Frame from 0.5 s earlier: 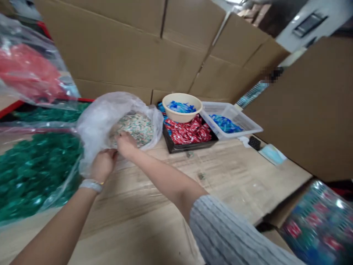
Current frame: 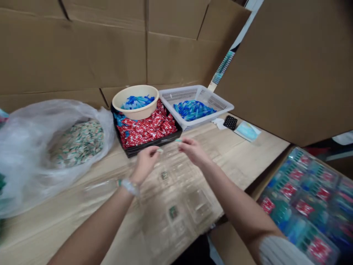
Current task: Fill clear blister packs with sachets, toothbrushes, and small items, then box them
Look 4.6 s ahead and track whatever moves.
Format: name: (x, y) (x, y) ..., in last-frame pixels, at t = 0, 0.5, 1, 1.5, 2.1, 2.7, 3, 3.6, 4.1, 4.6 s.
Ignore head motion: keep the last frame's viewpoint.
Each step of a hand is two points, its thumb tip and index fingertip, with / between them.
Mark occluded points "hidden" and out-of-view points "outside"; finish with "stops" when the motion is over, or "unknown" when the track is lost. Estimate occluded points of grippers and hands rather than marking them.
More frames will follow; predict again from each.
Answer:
small green and white packet: (180, 146) (209, 149) (198, 160) (195, 162) (190, 159) (194, 161) stops
small green and white packet: (160, 151) hidden hidden hidden hidden hidden hidden (180, 141) stops
left hand: (159, 151)/(160, 149) (183, 143)/(183, 142) (182, 143)/(182, 143) (182, 142)/(182, 143) (183, 141)/(182, 142) (181, 142)/(181, 143) (183, 142)/(181, 143) (179, 143)/(179, 145) (180, 144)/(180, 144) (196, 161)/(196, 163)
right hand: (177, 144)/(178, 143) (211, 149)/(210, 148) (202, 160)/(197, 162) (200, 161)/(199, 163) (196, 160)/(194, 162) (197, 158)/(198, 159) (199, 160)/(199, 162) (183, 141)/(181, 143) (184, 142)/(184, 144) (200, 163)/(199, 164)

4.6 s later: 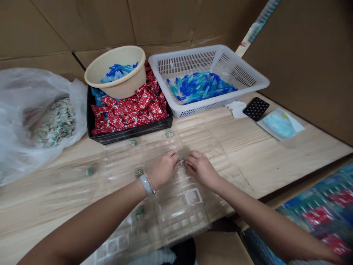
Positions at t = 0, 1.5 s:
small green and white packet: (181, 160) (188, 162)
right hand: (186, 164)/(185, 165) (191, 170)/(186, 161)

